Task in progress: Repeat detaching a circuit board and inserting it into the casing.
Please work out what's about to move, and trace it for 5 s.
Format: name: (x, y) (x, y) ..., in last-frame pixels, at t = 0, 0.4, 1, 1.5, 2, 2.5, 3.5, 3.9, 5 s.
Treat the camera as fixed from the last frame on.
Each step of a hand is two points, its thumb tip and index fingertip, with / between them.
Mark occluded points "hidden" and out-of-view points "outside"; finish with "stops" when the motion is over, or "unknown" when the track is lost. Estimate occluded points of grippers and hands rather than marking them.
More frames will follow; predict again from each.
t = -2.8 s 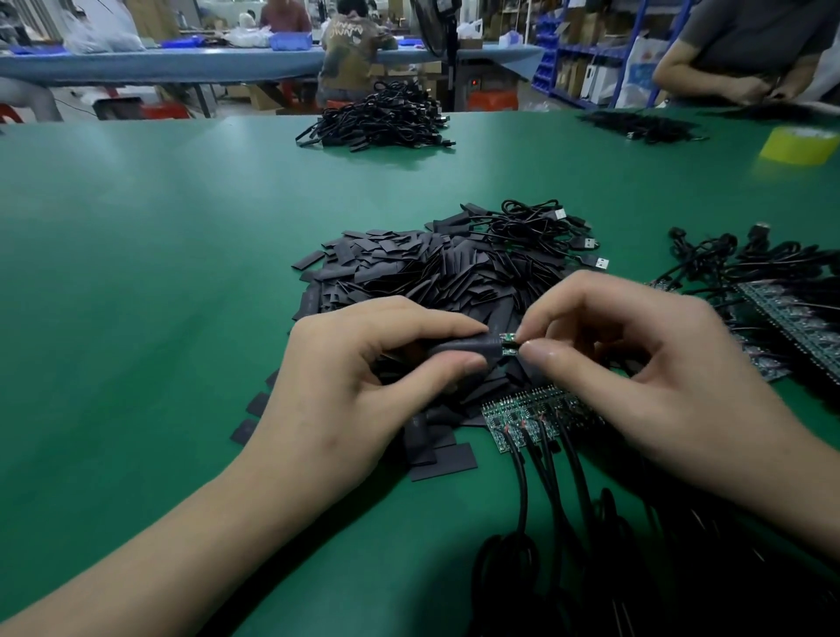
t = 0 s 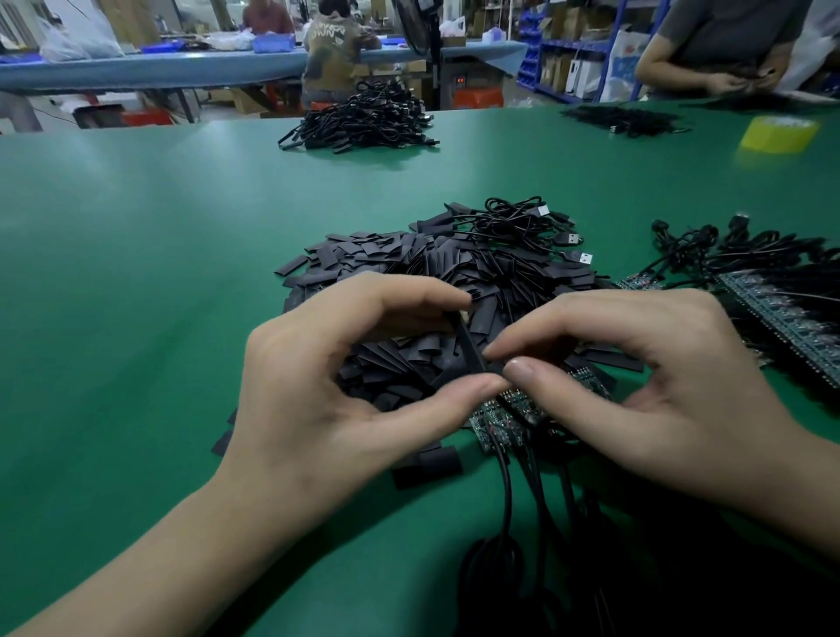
black sleeve casing: (466, 341) (417, 296) (410, 293) (459, 186) (439, 200) stops
small circuit board with black USB cable: (496, 373) (466, 362) (459, 344) (502, 206) (482, 212) (503, 205) stops
circuit board strip with black cables: (528, 410) (528, 410) (528, 410) (528, 410) (528, 410) (532, 408) (524, 396) (525, 399) (539, 443)
small circuit board with black USB cable: hidden hidden hidden hidden hidden hidden hidden (481, 416) (532, 290)
left hand: (485, 371)/(453, 319) (470, 346)/(410, 256) (421, 324)/(388, 251) (428, 321)/(377, 236) (438, 343)/(426, 302) (482, 386)/(461, 385) (499, 419)/(477, 450) (498, 434)/(486, 459) (479, 388)/(454, 375)
right hand: (508, 351)/(484, 351) (493, 399)/(489, 389) (499, 382)/(488, 375) (523, 214)/(516, 208) (468, 192)/(460, 188) (497, 421)/(497, 386) (507, 411)/(505, 412) (506, 421)/(499, 424) (548, 304)/(543, 327)

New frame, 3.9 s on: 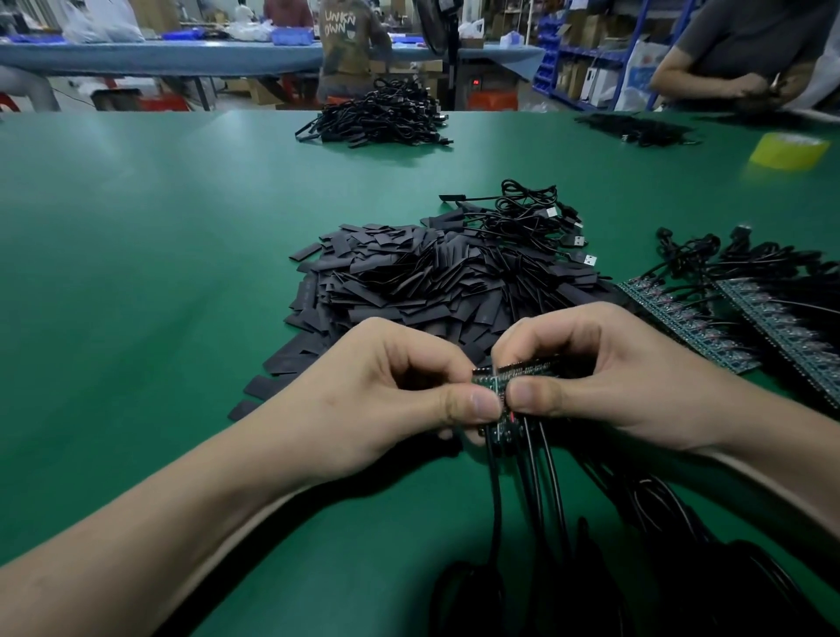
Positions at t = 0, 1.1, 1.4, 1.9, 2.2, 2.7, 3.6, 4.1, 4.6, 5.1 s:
circuit board strip with black cables: (528, 376) (538, 416) stops
small circuit board with black USB cable: (486, 391) (540, 280) (508, 303) (521, 289) (516, 322) (513, 336) (508, 342) (515, 359) (508, 329) (507, 332)
black sleeve casing: hidden (457, 363) (500, 352) (481, 342) (463, 324) (469, 334) (469, 345) (487, 362) (473, 332) (471, 333)
left hand: (501, 407)/(489, 431) (484, 370)/(461, 359) (480, 335)/(464, 341) (485, 355)/(477, 328) (463, 334)/(455, 316) (471, 346)/(463, 324) (477, 355)/(468, 331) (491, 379)/(486, 350) (479, 344)/(473, 321) (482, 347)/(485, 317)
right hand: (509, 395)/(502, 400) (553, 293)/(547, 317) (498, 328)/(521, 371) (528, 298)/(514, 358) (542, 304)/(535, 358) (534, 317)/(538, 374) (527, 333)/(525, 380) (510, 354)/(522, 399) (531, 342)/(523, 340) (532, 339)/(520, 334)

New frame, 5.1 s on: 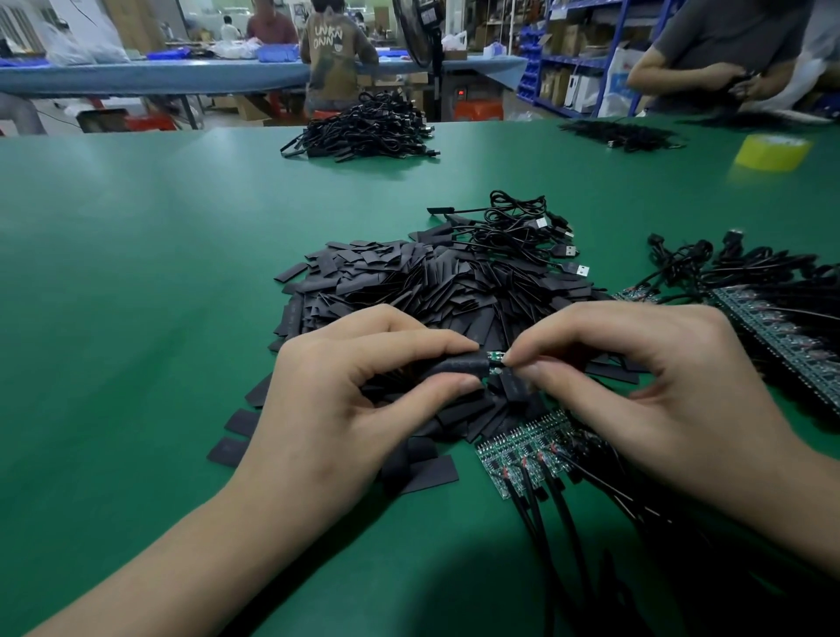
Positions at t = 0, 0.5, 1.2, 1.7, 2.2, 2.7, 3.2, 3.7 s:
small circuit board with black USB cable: (496, 363) (500, 365) (500, 363) (490, 373) (495, 371) (534, 261) (513, 223) (504, 217)
black sleeve casing: (458, 365) (466, 369) (464, 350) (467, 339) (474, 338) (470, 238) (451, 221) (437, 207)
left hand: (471, 376)/(473, 342) (475, 379)/(482, 344) (470, 358)/(462, 302) (504, 385)/(462, 291) (493, 376)/(464, 294) (463, 352)/(421, 265) (541, 490)/(484, 438) (531, 480)/(499, 431)
right hand: (524, 364)/(512, 360) (523, 363)/(513, 362) (504, 366)/(509, 384) (509, 368)/(500, 368) (509, 364)/(498, 361) (556, 285)/(546, 290) (475, 196)/(476, 183) (518, 382)/(504, 388)

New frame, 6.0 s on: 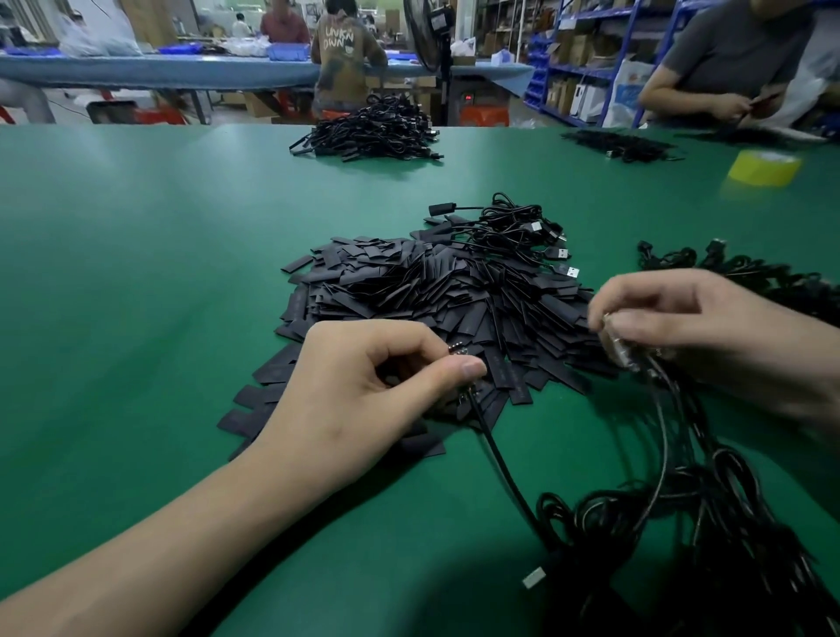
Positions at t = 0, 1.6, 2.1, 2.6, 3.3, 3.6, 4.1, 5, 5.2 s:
circuit board strip with black cables: (622, 347) (550, 390) stops
small circuit board with black USB cable: (462, 360) (541, 218) (525, 222) (510, 226) (498, 313) (487, 333) (485, 348) (482, 365) (479, 373)
black sleeve casing: hidden (415, 354) (454, 326) (459, 336) (456, 357) (434, 336) (438, 343) (441, 366) (438, 374)
left hand: (482, 360)/(457, 389) (406, 357)/(374, 386) (441, 350)/(441, 381) (434, 339)/(422, 380) (461, 373)/(460, 340) (441, 352)/(439, 331) (441, 352)/(439, 341) (450, 384)/(453, 347) (454, 392)/(460, 364)
right hand: (594, 328)/(593, 336) (535, 234)/(531, 263) unknown

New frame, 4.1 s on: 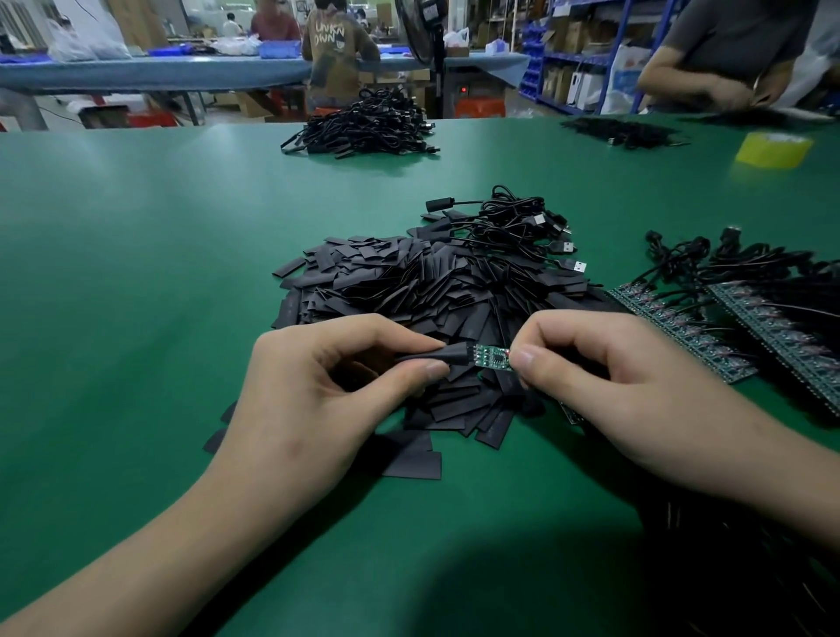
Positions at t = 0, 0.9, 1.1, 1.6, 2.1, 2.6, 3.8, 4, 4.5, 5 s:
small circuit board with black USB cable: (492, 357) (488, 376) (484, 385) (478, 359) (485, 366) (492, 368) (484, 362) (485, 362) (493, 349) (484, 352)
black sleeve casing: (440, 355) (444, 379) (441, 388) (433, 362) (442, 368) (445, 370) (452, 354) (453, 354) (455, 317) (451, 321)
left hand: (444, 365)/(441, 352) (455, 399)/(457, 358) (459, 408)/(465, 375) (450, 380)/(452, 346) (460, 379)/(463, 346) (466, 385)/(469, 358) (464, 363)/(464, 325) (460, 360)/(468, 323) (488, 368)/(452, 281) (485, 369)/(453, 291)
right hand: (510, 353)/(524, 387) (503, 372)/(523, 405) (500, 379)/(520, 416) (505, 367)/(501, 357) (511, 368)/(511, 368) (521, 370)/(511, 368) (496, 377)/(499, 381) (497, 377)/(498, 381) (511, 366)/(516, 365) (501, 377)/(503, 373)

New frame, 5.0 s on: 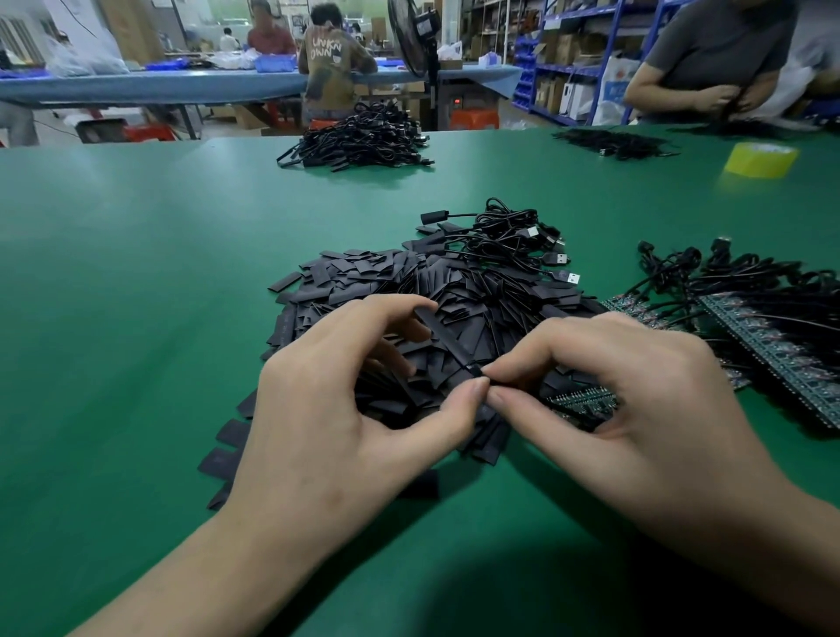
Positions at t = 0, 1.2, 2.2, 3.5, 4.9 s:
circuit board strip with black cables: (585, 403) (585, 403) (576, 415) (517, 399) (507, 437)
small circuit board with black USB cable: (476, 370) (522, 230) (490, 229) stops
black sleeve casing: (445, 338) (466, 212) hidden hidden hidden
small circuit board with black USB cable: hidden hidden hidden (466, 409) (458, 361)
left hand: (478, 384)/(447, 308) (432, 354)/(413, 287) (441, 374)/(445, 354) (474, 408)/(480, 422) (477, 387)/(458, 385)
right hand: (494, 392)/(497, 389) (551, 245)/(558, 256) (557, 424)/(561, 393) (494, 413)/(485, 390) (479, 410)/(468, 410)

